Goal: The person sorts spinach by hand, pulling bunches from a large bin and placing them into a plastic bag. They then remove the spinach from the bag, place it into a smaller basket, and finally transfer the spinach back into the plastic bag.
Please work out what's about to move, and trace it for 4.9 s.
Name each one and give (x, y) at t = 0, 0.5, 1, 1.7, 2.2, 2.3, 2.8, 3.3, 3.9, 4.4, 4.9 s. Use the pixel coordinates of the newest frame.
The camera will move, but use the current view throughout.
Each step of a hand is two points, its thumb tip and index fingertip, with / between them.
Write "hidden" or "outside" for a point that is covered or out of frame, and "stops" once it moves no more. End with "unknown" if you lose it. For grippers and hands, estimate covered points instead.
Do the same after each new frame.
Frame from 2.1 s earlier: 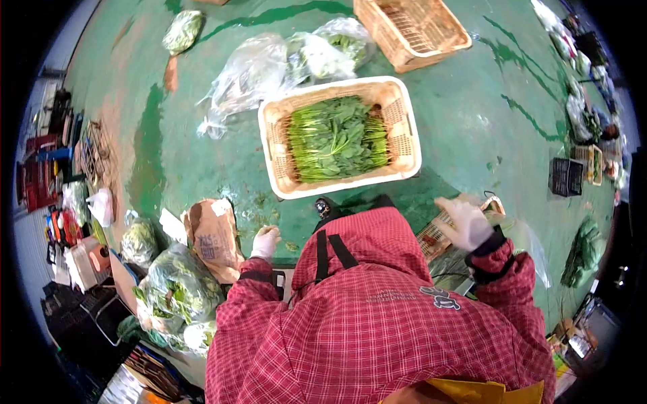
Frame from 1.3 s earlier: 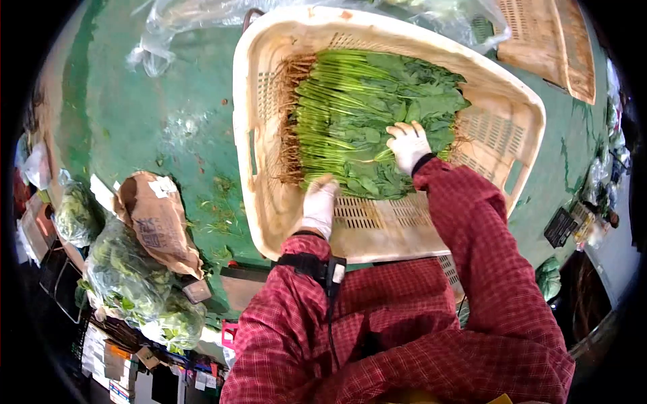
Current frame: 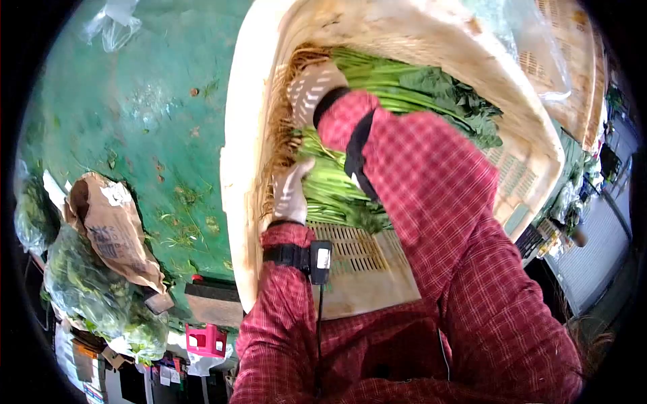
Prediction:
bunch of spinach with roots: (342, 167) (393, 129) (419, 166) (356, 198) (365, 214) (379, 222) (526, 357) hidden outside (451, 386) (471, 331)
left hand: (309, 160)/(306, 157) (404, 194)/(333, 127) (389, 198)/(386, 140) (345, 214)/(329, 216) (352, 232)/(357, 211) (392, 259)/(386, 231) outside/(529, 370) unknown
right hand: (303, 100)/(311, 95) (296, 162)/(297, 144) (404, 262)/(389, 252) (346, 158)/(361, 142) (378, 189)/(376, 160) (420, 214)/(389, 193) (547, 375)/(537, 339) unknown

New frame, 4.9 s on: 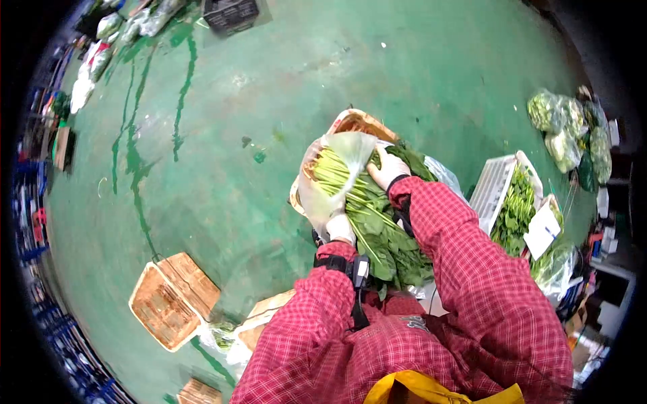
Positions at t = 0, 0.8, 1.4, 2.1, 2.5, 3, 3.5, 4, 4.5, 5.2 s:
large clear plastic bag: (349, 177) (406, 151) (425, 181) (396, 197) (404, 199) (412, 206) (410, 216) stops
bunch of spinach with roots: (369, 212) (383, 223) (423, 167) (393, 182) (400, 195) stops
left hand: (339, 200)/(339, 203) (376, 155)/(357, 92) (402, 143)/(392, 88) (320, 210)/(314, 211) (358, 205)/(346, 202) (415, 283)/(433, 260) (337, 403)/(332, 400) outside (336, 399)/(335, 394) (331, 362)/(330, 356)
right hand: (369, 166)/(380, 147) (371, 186)/(375, 161) (384, 199)/(375, 171) (398, 217)/(390, 200) (458, 252)/(454, 230) (509, 276)/(506, 273) (486, 318)/(470, 301) outside (334, 368)/(336, 367) (319, 366)/(314, 359)

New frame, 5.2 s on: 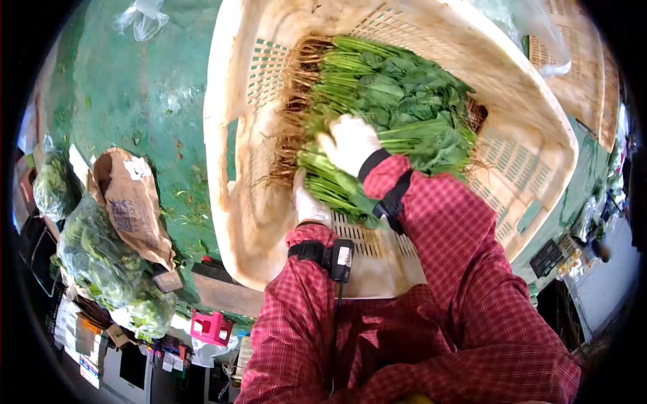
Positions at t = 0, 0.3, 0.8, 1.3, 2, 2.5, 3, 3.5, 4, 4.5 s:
large clear plastic bag: (457, 356) (457, 356) (457, 356) (457, 356) (457, 356) (457, 356) (457, 356) (457, 356) (457, 356) (488, 369)
bunch of spinach with roots: (349, 174) (340, 172) (341, 169) (432, 207) hidden hidden outside (458, 378) (476, 350) (473, 359)
left hand: (302, 168)/(308, 162) (310, 160)/(315, 158) (312, 157)/(316, 151) (406, 246)/(417, 222) unknown
right hand: (320, 140)/(335, 124) (314, 127)/(327, 96) (311, 127)/(329, 109) (485, 184)/(429, 158) unknown

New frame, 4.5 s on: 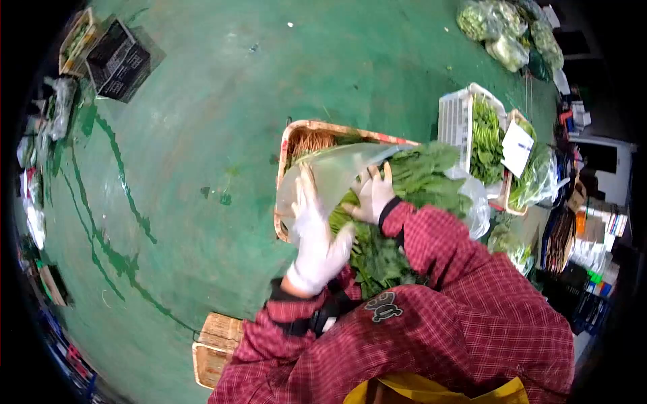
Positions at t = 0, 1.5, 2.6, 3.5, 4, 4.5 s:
large clear plastic bag: (374, 187) (379, 209) (395, 208) (396, 212) (479, 280) (518, 311)
bunch of spinach with roots: (382, 222) (353, 198) (353, 198) (383, 203) (498, 280) (537, 318)
left hand: (343, 224)/(304, 168) (356, 246)/(342, 193) (347, 229)/(327, 182) (366, 262)/(361, 251) (567, 370)/(559, 379) (582, 356)/(580, 349)
right hand: (348, 207)/(349, 175) (340, 295)/(325, 265) (451, 299)/(451, 296) (501, 256)/(493, 252) (574, 341)/(570, 340) (533, 376)/(533, 375)

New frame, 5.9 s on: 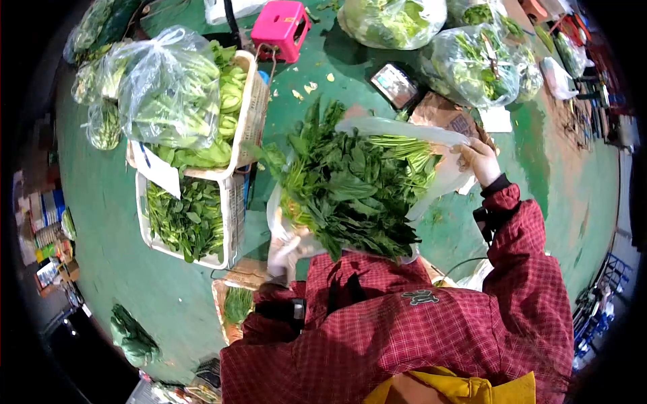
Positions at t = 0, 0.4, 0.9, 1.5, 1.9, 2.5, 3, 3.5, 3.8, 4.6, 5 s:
large clear plastic bag: (369, 187) (354, 184) (331, 180) (356, 181) (366, 179) (412, 157) (392, 174) (374, 184) (378, 171) stops
bunch of spinach with roots: (339, 182) (316, 172) (325, 187) (320, 174) (350, 170) (353, 186) (360, 178) stops
left hand: (298, 236)/(280, 210) (270, 217)/(269, 195) (257, 228)/(255, 202) (278, 233)/(270, 206) (288, 227)/(263, 214) (371, 159)/(355, 141) (375, 161)/(364, 135) (391, 240)/(398, 207) (382, 222)/(393, 192) (316, 267)/(312, 243) (299, 275)/(307, 256)
right hand: (463, 144)/(455, 146) (304, 210)/(290, 202) (320, 184)/(311, 164) (332, 165)/(322, 145) (440, 149)/(441, 120) (454, 172)/(456, 144) (444, 207)/(442, 198) (440, 217)/(426, 208) (457, 226)/(459, 225) (446, 277)/(439, 254) (360, 386)/(364, 378)

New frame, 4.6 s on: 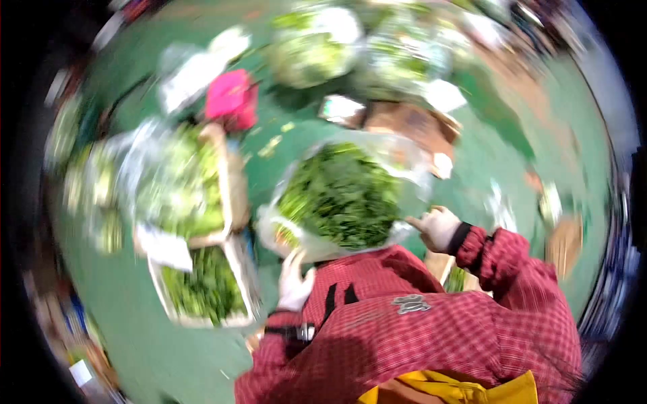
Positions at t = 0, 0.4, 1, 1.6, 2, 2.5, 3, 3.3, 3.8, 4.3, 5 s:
bunch of spinach with roots: hidden (435, 308) (435, 308) (435, 308) (435, 308) (423, 304) (418, 306) (440, 314) (466, 338) (490, 325) (480, 252)
left hand: (313, 270)/(303, 252) (306, 288)/(309, 271) (462, 314)/(465, 302) (458, 316)/(446, 317) (423, 316)/(413, 316) (415, 311)/(411, 313) (418, 313)/(416, 313) (427, 318)/(424, 321) (456, 342)/(444, 341) (477, 338)/(474, 326) (454, 276)/(486, 240)
right hand: (426, 236)/(411, 221) (412, 383)/(414, 375) (447, 386)/(446, 380) (454, 360)/(453, 357) (438, 330)/(435, 331) (429, 317)/(422, 318) (423, 310)/(418, 308) (446, 326)/(440, 322) (453, 363)/(449, 358) (472, 364)/(469, 354) (465, 277)/(454, 263)

